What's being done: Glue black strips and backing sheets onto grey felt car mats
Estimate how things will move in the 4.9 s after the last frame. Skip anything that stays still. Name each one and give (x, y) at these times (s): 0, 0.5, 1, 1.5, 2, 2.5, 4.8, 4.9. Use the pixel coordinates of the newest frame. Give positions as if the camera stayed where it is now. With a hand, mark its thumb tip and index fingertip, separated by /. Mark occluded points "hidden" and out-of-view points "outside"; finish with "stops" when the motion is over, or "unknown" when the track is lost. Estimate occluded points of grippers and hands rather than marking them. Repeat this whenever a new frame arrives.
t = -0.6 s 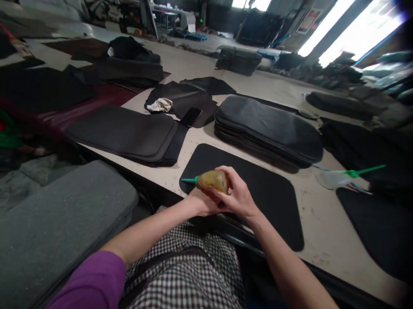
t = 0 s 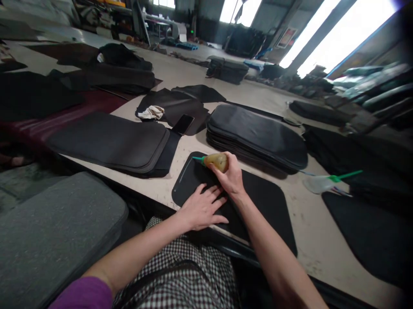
amber glue bottle with green nozzle: (216, 161) (262, 174) (318, 212) (347, 280) (281, 259) (210, 210) hidden hidden
grey felt mat: (52, 232) (52, 232) (52, 232) (52, 232) (52, 232) (52, 232) (52, 232) outside
left hand: (229, 222)/(228, 198) (229, 221)/(229, 200) (226, 219)/(230, 201) (225, 219)/(229, 201) (224, 200)/(224, 186) (214, 174)/(220, 176) (96, 235)/(94, 240) (80, 231)/(83, 232)
right hand: (212, 165)/(220, 155) (262, 178)/(272, 170) (327, 219)/(343, 215) outside/(396, 298) (311, 292)/(314, 275) (215, 228)/(225, 214) (263, 244)/(275, 224) (234, 245)/(238, 221)

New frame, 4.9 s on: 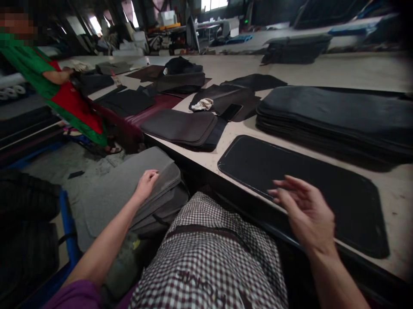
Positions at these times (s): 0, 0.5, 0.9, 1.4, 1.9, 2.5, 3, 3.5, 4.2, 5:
grey felt mat: (126, 189) (141, 168) (173, 182) (177, 188) (238, 166) (318, 178) (311, 171) (309, 171) (310, 178) (299, 181)
left hand: (159, 174)/(159, 178) (175, 189)/(176, 194) (160, 183)/(157, 173) (143, 189)/(138, 190) (160, 162)/(150, 156) (229, 145)/(217, 130) (248, 142)/(240, 137) (249, 153)/(243, 140) (248, 157)/(251, 143) (242, 160)/(248, 147)
right hand: (278, 192)/(286, 179) (212, 162)/(198, 172) (216, 183)/(218, 178) (218, 188)/(218, 179) (281, 199)/(279, 190) (396, 239)/(396, 234) (404, 222)/(412, 216) (400, 226)/(412, 220) (382, 224)/(411, 214) (376, 226)/(372, 221)

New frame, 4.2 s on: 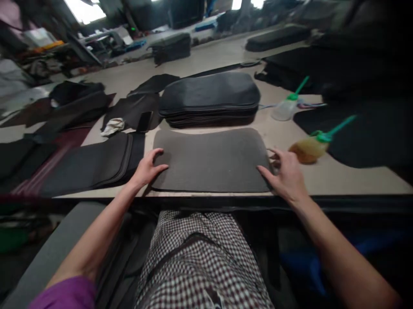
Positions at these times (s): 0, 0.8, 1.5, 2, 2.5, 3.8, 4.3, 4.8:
amber glue bottle with green nozzle: (308, 149) (308, 149) (308, 149) (308, 149) hidden (175, 156) (176, 155) (173, 168)
left hand: (166, 166)/(162, 151) (165, 170)/(163, 156) (163, 171)/(162, 159) (167, 168)/(163, 154) (198, 172)/(200, 157) (201, 169)/(196, 152) (197, 167)/(195, 153) (198, 167)/(196, 155)
right hand: (259, 166)/(265, 151) (258, 169)/(256, 165) (259, 167)/(257, 165) (274, 163)/(277, 164) unknown

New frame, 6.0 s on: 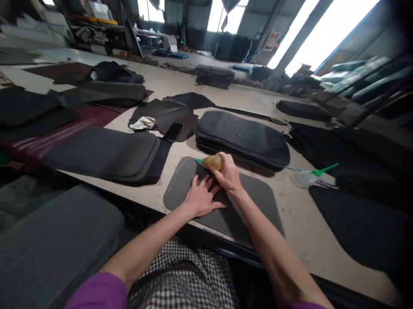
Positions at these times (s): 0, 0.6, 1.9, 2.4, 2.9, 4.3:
amber glue bottle with green nozzle: (214, 162) (261, 179) (277, 185) (327, 210) (344, 260) (197, 213)
left hand: (226, 205)/(222, 185) (225, 205)/(222, 186) (225, 205)/(221, 186) (224, 205)/(221, 186) (223, 204)/(220, 186) (175, 192)/(174, 188)
right hand: (210, 166)/(215, 155) (257, 182)/(265, 173) (270, 187)/(281, 178) (319, 207)/(336, 205) (338, 255)/(353, 253) (190, 215)/(199, 203)

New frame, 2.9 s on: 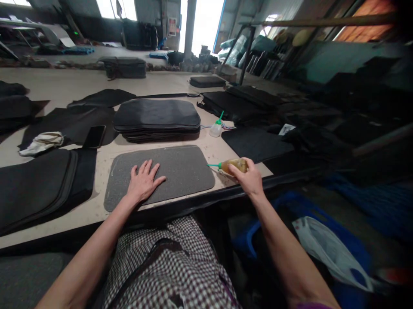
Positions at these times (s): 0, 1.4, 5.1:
amber glue bottle with green nozzle: (234, 167) (141, 192) (229, 160)
left hand: (163, 178)/(159, 165) (115, 194)/(113, 190) (58, 180)/(49, 182)
right hand: (229, 165)/(238, 160) (122, 202)/(129, 187) unknown

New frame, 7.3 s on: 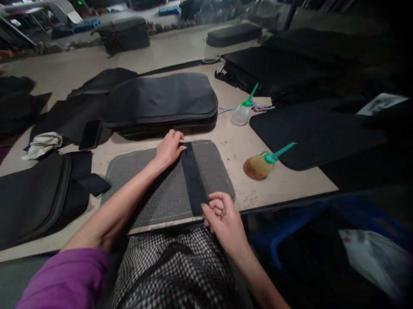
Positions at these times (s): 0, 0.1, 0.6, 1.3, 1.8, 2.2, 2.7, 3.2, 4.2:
black fabric strip: (194, 179) (194, 177) (193, 179) (184, 179) stops
black fabric strip: (96, 184) (96, 184) (96, 184) (96, 184) (60, 185) (88, 247) (161, 257) (145, 219) (142, 188)
left hand: (185, 147)/(183, 142) (184, 147)/(186, 145) (186, 156)/(186, 152) (119, 171)/(136, 157) (47, 179)/(59, 174) (50, 278)/(88, 267) (130, 276)/(149, 269) (123, 188)/(128, 193) (138, 152)/(136, 153)
right hand: (204, 204)/(210, 199) (204, 205)/(211, 201) (201, 210)/(206, 206) (208, 213)/(201, 212) (171, 235)/(164, 228) (108, 265)/(101, 240) (143, 234)/(149, 227) (130, 226)/(136, 204) (131, 210)/(134, 204)

